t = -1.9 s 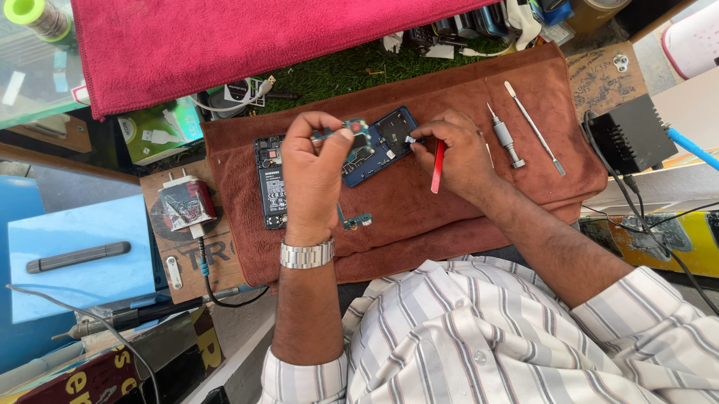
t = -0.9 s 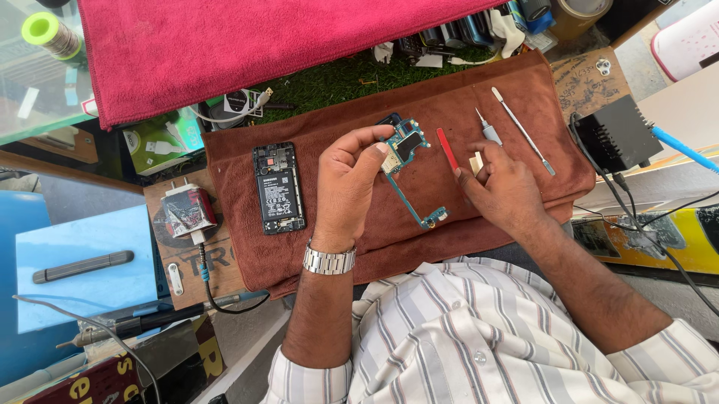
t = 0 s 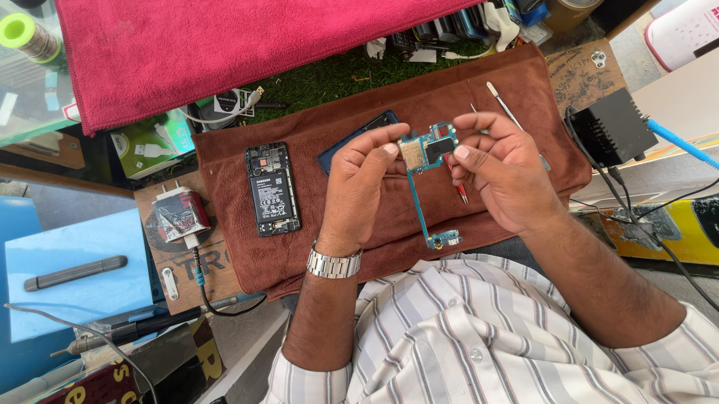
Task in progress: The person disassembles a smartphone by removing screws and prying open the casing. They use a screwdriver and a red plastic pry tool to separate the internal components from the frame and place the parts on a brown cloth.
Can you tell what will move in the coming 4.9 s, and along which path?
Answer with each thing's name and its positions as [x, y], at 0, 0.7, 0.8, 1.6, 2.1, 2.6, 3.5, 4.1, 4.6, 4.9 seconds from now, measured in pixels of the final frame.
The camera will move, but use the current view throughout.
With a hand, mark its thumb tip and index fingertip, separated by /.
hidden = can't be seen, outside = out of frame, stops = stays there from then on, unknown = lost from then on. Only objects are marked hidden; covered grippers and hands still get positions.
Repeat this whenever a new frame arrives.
teal phone circuit board: [426, 151] [434, 151] [437, 154] [479, 26] [327, 28] [220, 38] [246, 36] [291, 39] [287, 38] [304, 38]
tiny silver connector part: hidden hidden hidden hidden hidden hidden outside outside outside [452, 151]
left hand: [388, 149]/[404, 129] [430, 163]/[431, 151] [429, 165]/[433, 153] [433, 165]/[440, 145] [372, 146]/[369, 123] [311, 136]/[302, 118] [328, 130]/[315, 108] [360, 138]/[349, 117] [363, 139]/[351, 115] [387, 155]/[371, 123]
right hand: [464, 149]/[458, 125] [474, 151]/[457, 153] [484, 149]/[461, 145] [485, 166]/[493, 150] [510, 137]/[513, 123] [468, 158]/[470, 144] outside outside outside [474, 142]/[466, 128]

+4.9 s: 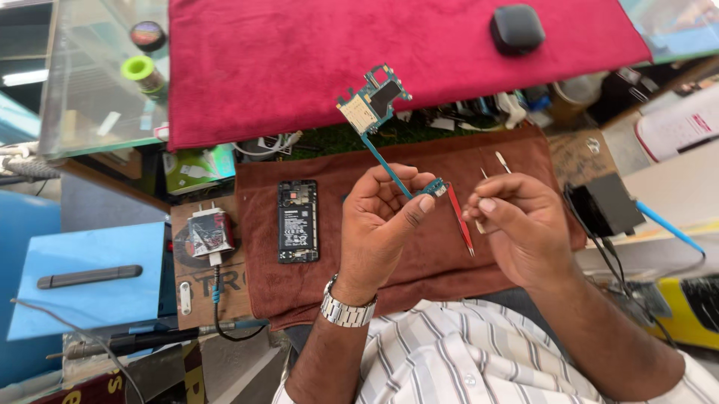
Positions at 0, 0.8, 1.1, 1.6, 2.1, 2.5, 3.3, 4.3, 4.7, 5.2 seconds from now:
teal phone circuit board: [371, 103] [384, 120] [383, 121] [390, 125] [393, 132] [395, 130] [410, 140] [437, 162] [440, 187] [441, 203]
tiny silver connector part: [476, 205] [478, 213] [474, 214] [479, 217] [489, 217] [486, 222] [484, 222] hidden hidden hidden
left hand: [424, 201]/[413, 174] [448, 217]/[433, 192] [450, 217]/[436, 194] [454, 220]/[440, 199] [462, 224]/[447, 202] [469, 230]/[454, 205] [472, 234]/[463, 209] [449, 242]/[446, 215] [437, 257]/[437, 229] [431, 267]/[426, 230]
right hand: [495, 200]/[488, 188] [489, 213]/[486, 192] [488, 216]/[483, 207] [495, 220]/[486, 211] [507, 220]/[499, 207] [500, 227]/[513, 197] [498, 223]/[503, 215] [502, 203]/[499, 193] [512, 199]/[506, 191] [519, 190]/[518, 182]

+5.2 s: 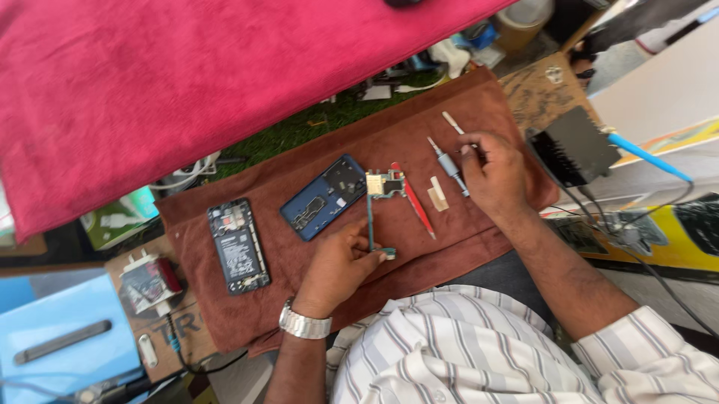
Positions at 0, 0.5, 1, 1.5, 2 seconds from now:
left hand: [383, 258]/[373, 217] [365, 241]/[365, 226] [341, 211]/[337, 199] [284, 126]/[266, 120] [281, 126]/[258, 120]
right hand: [465, 149]/[463, 140] [386, 266]/[374, 226] [385, 250]/[378, 230] stops

